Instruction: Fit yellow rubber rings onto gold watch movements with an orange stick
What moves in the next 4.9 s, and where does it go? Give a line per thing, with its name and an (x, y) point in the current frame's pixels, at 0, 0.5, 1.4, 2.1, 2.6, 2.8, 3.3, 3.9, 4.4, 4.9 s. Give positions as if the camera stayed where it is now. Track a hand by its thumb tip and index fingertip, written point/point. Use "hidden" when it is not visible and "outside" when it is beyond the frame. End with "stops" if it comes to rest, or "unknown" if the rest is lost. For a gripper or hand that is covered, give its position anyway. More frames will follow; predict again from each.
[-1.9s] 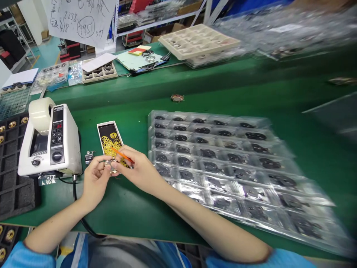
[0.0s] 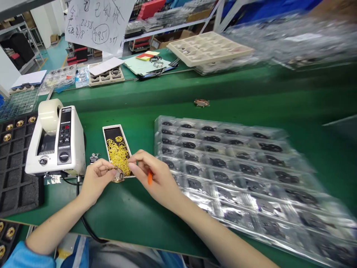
orange stick: (150, 177) (139, 193) (146, 167) (144, 164) (141, 164) (140, 164) (138, 165) (135, 170) (140, 146) (129, 102)
gold watch case: (118, 175) (114, 179) (117, 169) (119, 170) (122, 171) (122, 172) (121, 173) (117, 179) (119, 158) (117, 111)
piece of clear tape: hidden hidden hidden hidden (120, 174) (120, 176) (120, 175) (118, 177) (123, 156) hidden
left hand: (122, 170)/(114, 171) (128, 181)/(114, 181) (105, 178)/(110, 167) (69, 177)/(73, 186) (118, 169)/(115, 179) (118, 169)/(115, 179) (116, 168)/(112, 178) (128, 182)/(125, 172) (55, 191)/(60, 180) (10, 135)/(8, 141)
right hand: (127, 166)/(128, 169) (122, 179)/(131, 191) (124, 166)/(128, 175) (126, 171)/(128, 175) (128, 170)/(128, 174) (127, 171)/(127, 175) (126, 171)/(129, 176) (125, 176)/(128, 181) (127, 154)/(133, 161) (123, 108)/(125, 111)

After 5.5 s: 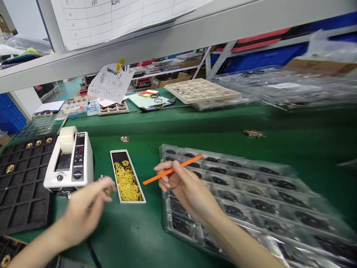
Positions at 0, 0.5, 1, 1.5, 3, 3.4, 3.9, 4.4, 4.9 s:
orange stick: (173, 170) (157, 201) (172, 217) (147, 217) (146, 203) (160, 196) (151, 191) (151, 190) (326, 267)
gold watch case: (108, 190) (119, 184) (120, 184) (124, 187) (130, 195) (122, 187) (120, 185) (115, 183) (115, 182)
left hand: (101, 190)/(109, 177) (119, 186)/(119, 177) (121, 185)/(121, 177) (126, 188)/(125, 180) (134, 205)/(135, 187) (127, 197)/(126, 180) (123, 192)/(121, 178) (121, 188)/(115, 175) (123, 187)/(114, 173)
right hand: (171, 159)/(154, 169) (139, 195)/(132, 198) (144, 205)/(135, 200) (138, 205)/(126, 201) (137, 198)/(136, 204) (141, 190)/(137, 193) (137, 188)/(136, 199) (145, 189)/(135, 183) (316, 257)/(283, 248)

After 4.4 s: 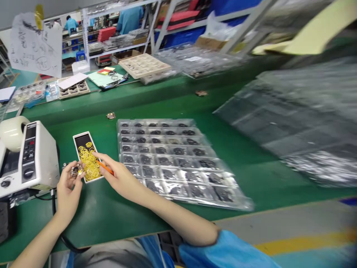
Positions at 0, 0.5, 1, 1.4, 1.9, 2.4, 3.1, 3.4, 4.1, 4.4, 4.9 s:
orange stick: (106, 167) (203, 179) (171, 169) (102, 162) (101, 165) (94, 170) (95, 184) (102, 190) (101, 187) stops
gold watch case: (76, 171) (76, 170) (82, 172) (85, 174) (87, 174) (85, 176) (88, 177) (83, 179) (86, 182) stops
round metal case back: hidden (191, 175) (155, 166) (88, 170) (87, 175) (85, 176) hidden hidden hidden hidden hidden
left hand: (82, 174)/(77, 163) (83, 173)/(76, 161) (85, 179)/(82, 163) (87, 179)/(86, 164) (90, 180)/(90, 165) (90, 175)/(88, 169) (89, 178)/(92, 178) (89, 176)/(84, 177) (89, 180)/(89, 176) stops
right hand: (100, 169)/(93, 166) (200, 175)/(187, 176) (159, 169)/(159, 172) (89, 169)/(91, 173) (91, 170)/(93, 176) (90, 173)/(92, 178) (90, 175)/(88, 179) (92, 178)/(85, 181) stops

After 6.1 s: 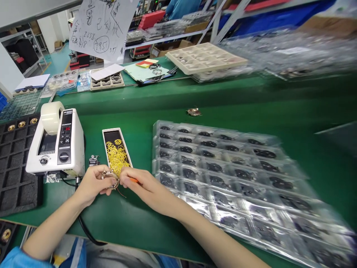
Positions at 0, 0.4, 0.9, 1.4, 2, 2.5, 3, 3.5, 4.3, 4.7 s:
orange stick: (133, 180) (132, 176) (134, 181) (133, 187) (140, 176) (134, 172) (135, 170) (135, 166) (133, 176) (125, 121)
gold watch case: (110, 179) (111, 176) (118, 176) (115, 182) (118, 172) (122, 177) (124, 176) (120, 173) (116, 192) (119, 123)
piece of clear tape: hidden hidden hidden hidden (53, 181) (104, 178) (122, 180) (120, 175) (115, 190) hidden
left hand: (121, 181)/(112, 181) (124, 176)/(113, 180) (111, 176)/(121, 167) (112, 182)/(121, 177) (46, 178)/(49, 184) (96, 175)/(93, 189) (118, 174)/(113, 186) (113, 172)/(106, 179) (134, 202)/(136, 182) (70, 188)/(74, 183)
right hand: (121, 176)/(128, 190) (119, 172)/(129, 189) (118, 170)/(128, 181) (119, 176)/(127, 187) (125, 168)/(132, 178) (128, 174)/(126, 176) (129, 175)/(128, 181) (128, 173)/(128, 178) (125, 187)/(116, 187) (120, 127)/(119, 128)

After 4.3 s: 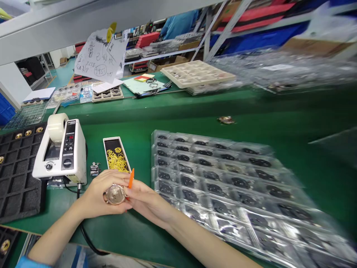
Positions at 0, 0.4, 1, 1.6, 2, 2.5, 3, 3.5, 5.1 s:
orange stick: (131, 181) (124, 131) (124, 121) (155, 150) (163, 161) (154, 187) (144, 208) (147, 201) (133, 192)
gold watch case: (115, 194) (118, 133) (159, 126) stops
gold watch case: (40, 130) (40, 130) (40, 130) (38, 126) (89, 160) (111, 172) (111, 174) (117, 175) (122, 184)
left hand: (133, 207)/(134, 187) (73, 192)/(78, 187) (33, 137)/(34, 135) (37, 119)/(35, 121) (82, 154)/(80, 150) (111, 169)/(112, 160) (110, 168)/(112, 161) (123, 178)/(120, 166) (123, 193)/(128, 175)
right hand: (123, 190)/(116, 192) (120, 136)/(119, 137) (122, 123)/(121, 127) (144, 147)/(142, 153) (164, 145)/(144, 160) (134, 181)/(129, 182) (129, 201)/(121, 201) (132, 186)/(121, 183) (129, 180)/(124, 183)

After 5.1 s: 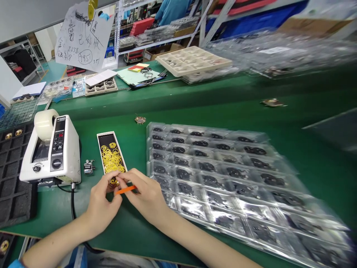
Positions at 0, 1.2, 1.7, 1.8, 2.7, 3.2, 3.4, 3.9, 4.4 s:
orange stick: (126, 190) (278, 241) (259, 229) (229, 208) (124, 166) (122, 166) (120, 168) (113, 172) (114, 169)
gold watch case: (114, 183) (99, 172) (107, 177) (109, 177) (110, 173) (111, 174) (111, 175) (108, 176) (107, 175)
round metal case back: hidden (262, 225) (244, 212) (200, 194) (110, 174) (111, 175) (111, 175) hidden hidden
left hand: (117, 192)/(121, 173) (104, 178)/(99, 164) (114, 183)/(110, 169) (112, 181)/(111, 169) (113, 180)/(112, 162) (115, 181)/(114, 165) (115, 181)/(114, 165) (113, 174)/(111, 166) (112, 177)/(116, 177)
right hand: (122, 178)/(117, 181) (297, 237)/(265, 236) (257, 228)/(249, 215) (203, 203)/(197, 202) (113, 170)/(114, 176) (116, 170)/(118, 177) (116, 171)/(118, 177) (113, 171)/(114, 178) (113, 171)/(114, 176)

